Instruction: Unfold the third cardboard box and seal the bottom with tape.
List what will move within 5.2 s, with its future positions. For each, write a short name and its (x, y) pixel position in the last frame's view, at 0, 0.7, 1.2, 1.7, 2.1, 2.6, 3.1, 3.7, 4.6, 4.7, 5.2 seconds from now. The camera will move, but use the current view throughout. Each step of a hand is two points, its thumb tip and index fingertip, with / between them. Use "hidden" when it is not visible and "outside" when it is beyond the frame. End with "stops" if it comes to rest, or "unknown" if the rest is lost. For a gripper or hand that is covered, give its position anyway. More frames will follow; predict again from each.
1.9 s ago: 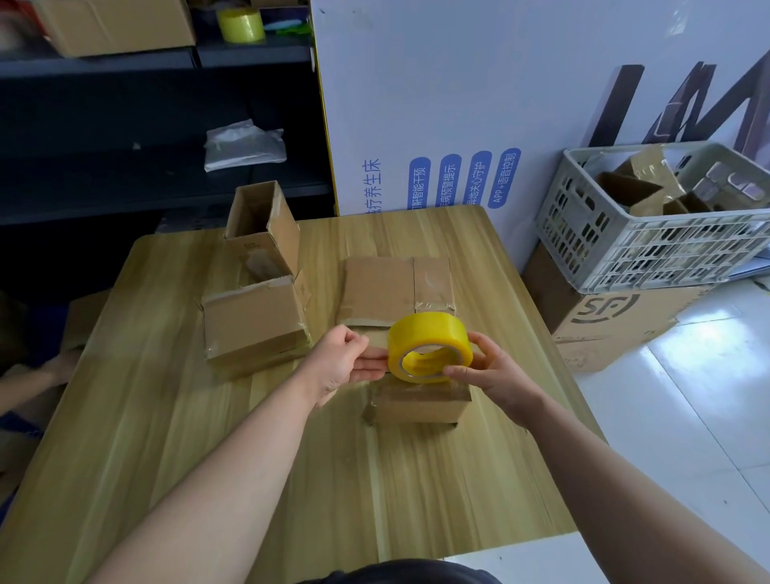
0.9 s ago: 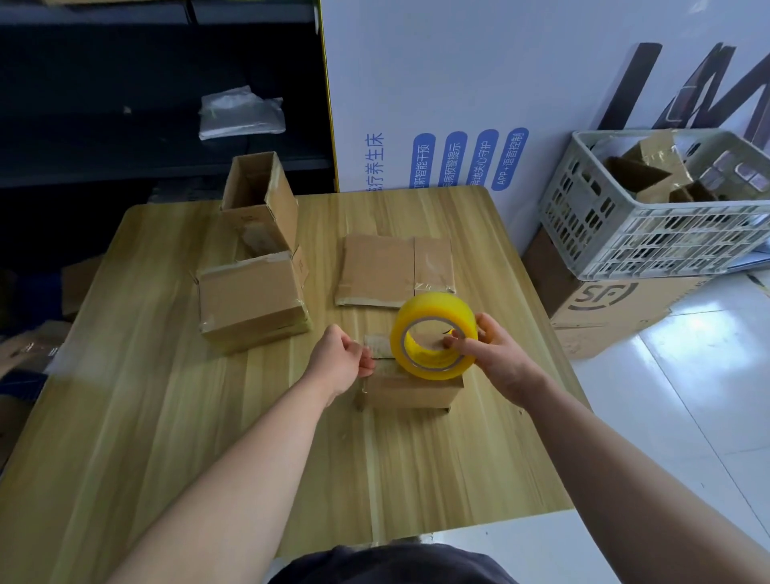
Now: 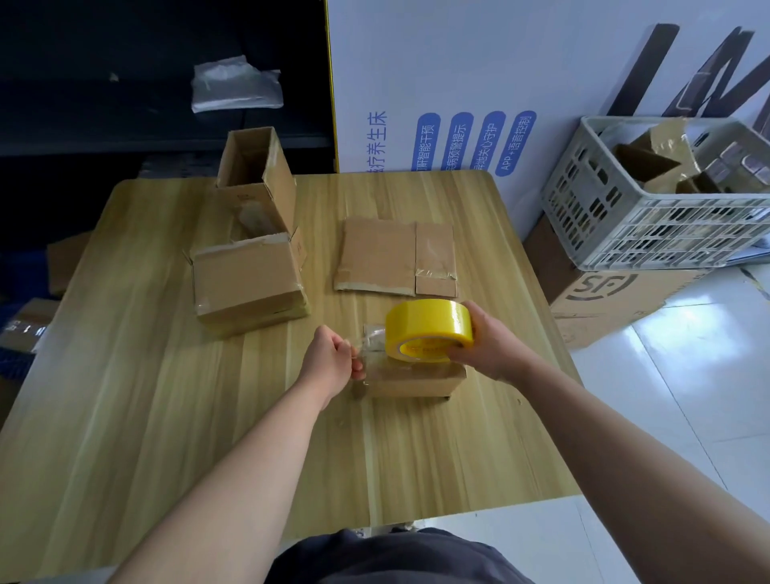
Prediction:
yellow tape roll: (428, 330) (429, 330) (429, 329) (490, 336) (496, 348) (489, 360) (466, 375) (442, 398) (453, 404) (452, 404) (440, 412)
small cardboard box: (414, 368) (414, 368) (409, 369) (403, 359) (405, 355) (412, 358) (407, 357) (385, 365) (388, 348) (388, 348) (388, 334)
left hand: (335, 343)/(343, 347) (360, 350)/(350, 356) (388, 386)/(376, 311) (375, 386)/(372, 318) (376, 384)/(372, 318) (386, 384)/(381, 321) (406, 333)/(371, 308) (395, 333)/(357, 303) (402, 382)/(364, 360) (409, 380)/(362, 380) (421, 386)/(408, 381)
right hand: (449, 352)/(445, 312) (449, 354)/(444, 311) (444, 355)/(442, 308) (509, 350)/(503, 318) (512, 362)/(507, 332) (499, 375)/(500, 348) (474, 391)/(475, 364) (448, 396)/(452, 394) (461, 393)/(463, 400) (460, 392)/(462, 400) (461, 356)/(451, 357)

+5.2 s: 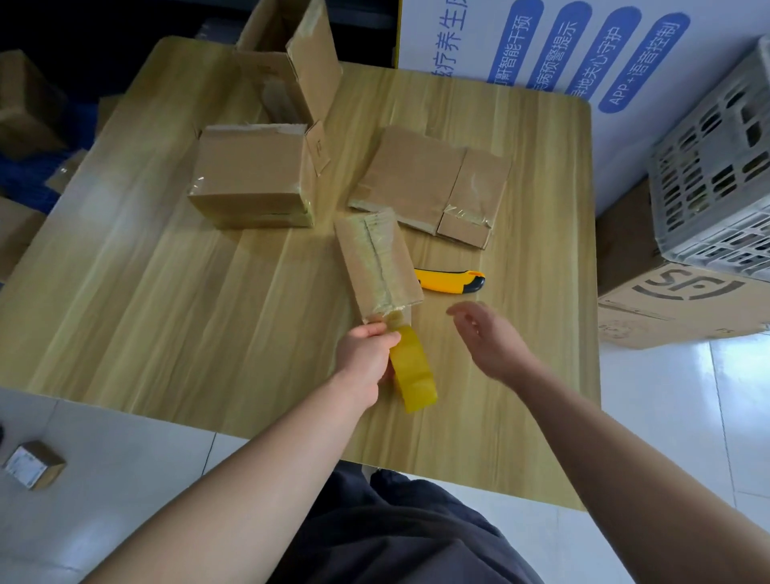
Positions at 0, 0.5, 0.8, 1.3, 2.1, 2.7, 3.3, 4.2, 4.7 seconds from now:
yellow tape roll: (411, 368) (389, 364) (389, 368) (381, 368) (372, 365) (364, 369) (360, 382) (322, 365) (297, 312)
yellow and black utility knife: (445, 282) (439, 289) (490, 300) (460, 329) (473, 336) (482, 340) stops
left hand: (399, 334)/(389, 325) (387, 323)/(380, 318) (391, 323)/(382, 323) (389, 323)/(383, 322) (374, 315)/(371, 320) (382, 319)/(368, 318) (383, 336)/(377, 336) (325, 320)/(320, 328) (298, 252)/(294, 262)
right hand: (456, 315)/(446, 314) (444, 300)/(446, 277) (499, 305)/(504, 325) (453, 325)/(481, 345) (404, 301)/(402, 267) (401, 307)/(402, 269) (400, 307)/(401, 269) (378, 316)/(404, 284) (379, 295)/(397, 270)

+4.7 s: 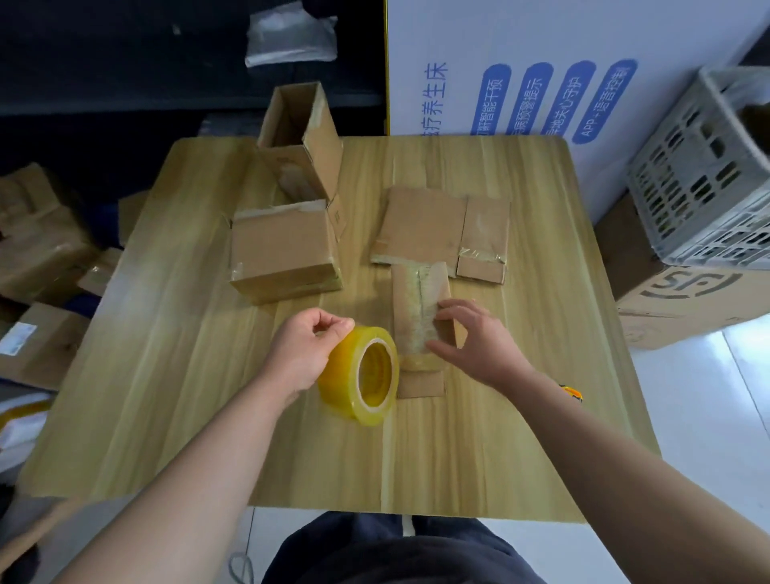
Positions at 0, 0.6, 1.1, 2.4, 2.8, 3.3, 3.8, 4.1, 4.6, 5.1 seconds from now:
yellow tape roll: (359, 374) (405, 294) (494, 257) (477, 287) (424, 323) (428, 337) (432, 342) (438, 347) (412, 360) (405, 362)
small cardboard box: (421, 319) (423, 337) (423, 337) (423, 328) (366, 311) (364, 316) (357, 315) (357, 315) (353, 305) (350, 298)
yellow and black utility knife: (568, 391) (568, 391) (568, 391) (568, 391) (568, 391) (568, 391) (568, 391) (568, 391) (506, 357) (458, 303)
left hand: (351, 319)/(348, 328) (367, 241)/(362, 255) (371, 234)/(371, 242) (389, 289)/(395, 278) (367, 270)/(353, 269) (365, 271)/(353, 274) (403, 335)/(397, 342) (419, 321)/(414, 319) (404, 323)/(395, 322) (399, 318)/(393, 323)
right hand: (427, 345)/(437, 319) (421, 317)/(430, 311) (488, 227)/(501, 246) (460, 273)/(479, 279) (419, 312)/(430, 322) (431, 327)/(435, 338) (437, 326)/(431, 334) (444, 330)/(435, 338) (501, 368)/(499, 356) (447, 306)/(447, 305)

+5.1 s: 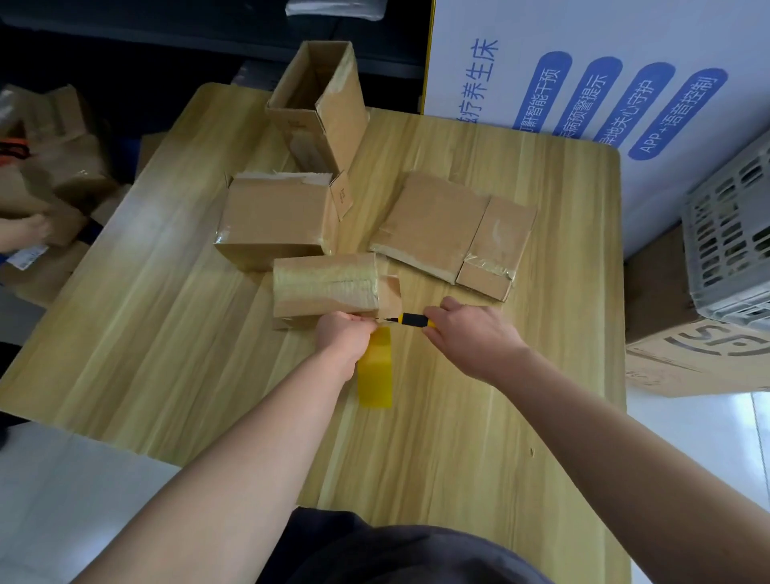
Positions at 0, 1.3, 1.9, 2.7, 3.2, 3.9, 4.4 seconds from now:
yellow tape roll: (374, 367) (318, 375) (302, 315) (308, 307) (303, 305) (305, 305) (315, 317)
small cardboard box: (330, 289) (328, 277) (344, 330) (348, 312) (350, 311) (350, 311) (348, 298)
yellow and black utility knife: (433, 323) (452, 362) stops
left hand: (377, 320)/(371, 323) (329, 327)/(326, 332) (304, 262)/(308, 275) (288, 266)/(295, 271) (287, 265)/(291, 271) (288, 270)/(290, 270) (287, 275)/(300, 281)
right hand: (428, 320)/(430, 317) (363, 304)/(364, 247) (398, 328)/(383, 291) (374, 337)/(379, 323) (384, 311)/(385, 296) (379, 344)/(372, 341) (390, 310)/(386, 326)

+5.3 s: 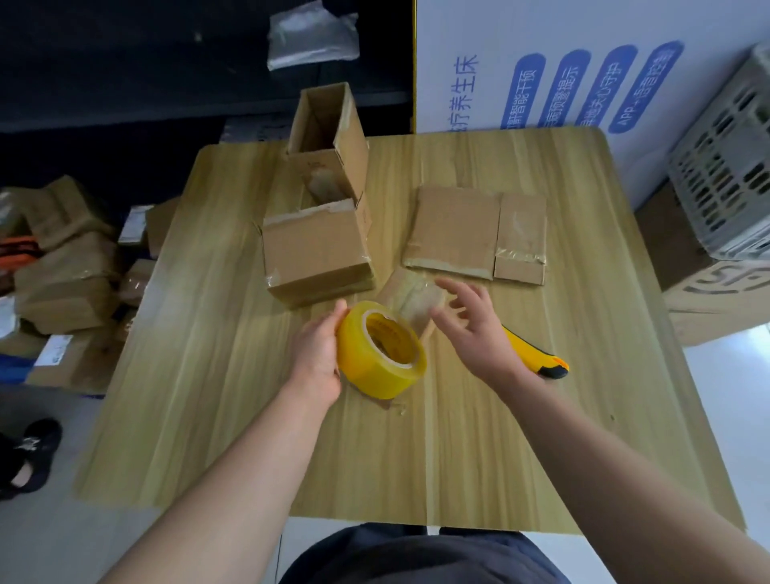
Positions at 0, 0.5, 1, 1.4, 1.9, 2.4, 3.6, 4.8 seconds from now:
yellow tape roll: (380, 350) (395, 327) (450, 383) (460, 399) (449, 398) (445, 400) (450, 407) (443, 394)
small cardboard box: (403, 306) (403, 306) (403, 306) (403, 306) (403, 306) (411, 330) (406, 324) (401, 317)
left hand: (348, 304)/(354, 310) (352, 290)/(352, 295) (342, 329)/(338, 332) (334, 330)/(331, 336) (351, 334)/(336, 333) (351, 343)/(365, 332) (428, 381)/(356, 319) (417, 357)/(340, 351)
right hand: (431, 306)/(433, 280) (405, 341)/(414, 342) (432, 365)/(466, 381) (438, 378)/(467, 392) (432, 382)/(448, 395) (433, 378)/(445, 395) (451, 383)/(444, 399) (432, 313)/(434, 282)

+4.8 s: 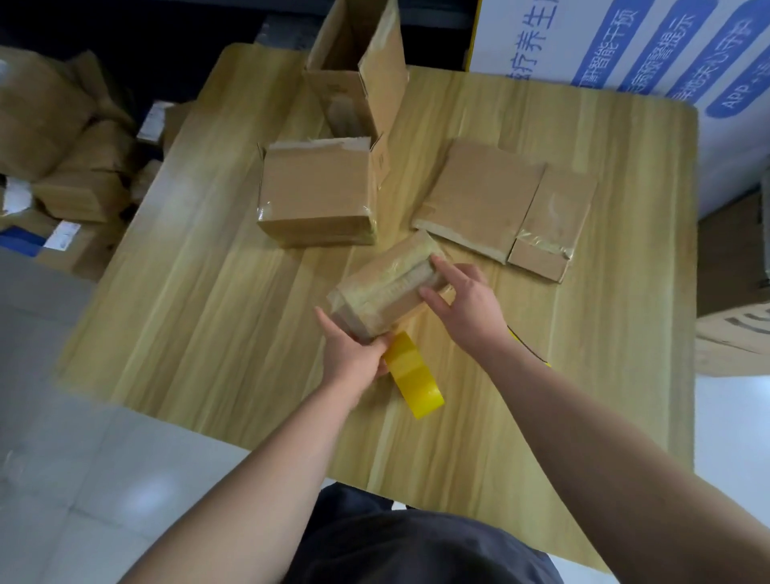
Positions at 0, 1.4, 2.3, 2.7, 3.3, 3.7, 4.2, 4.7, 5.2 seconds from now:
yellow tape roll: (413, 376) (395, 386) (381, 383) (362, 398) (283, 334) (271, 328) (266, 339) stops
yellow and black utility knife: (525, 343) (480, 333) (471, 357) stops
left hand: (395, 332)/(319, 306) (388, 336)/(384, 334) (381, 328)/(371, 336) (358, 339)/(348, 353) (299, 313)/(293, 314) (298, 352)/(308, 306) (325, 285)/(322, 269) (366, 325)/(353, 310) (363, 322)/(353, 303)
right hand: (422, 289)/(435, 255) (469, 327)/(475, 335) (468, 321)/(471, 298) (392, 293)/(392, 249) (385, 315)/(400, 268) (384, 313)/(398, 265) (393, 319)/(398, 276) (425, 314)/(400, 275) (403, 344)/(407, 312)

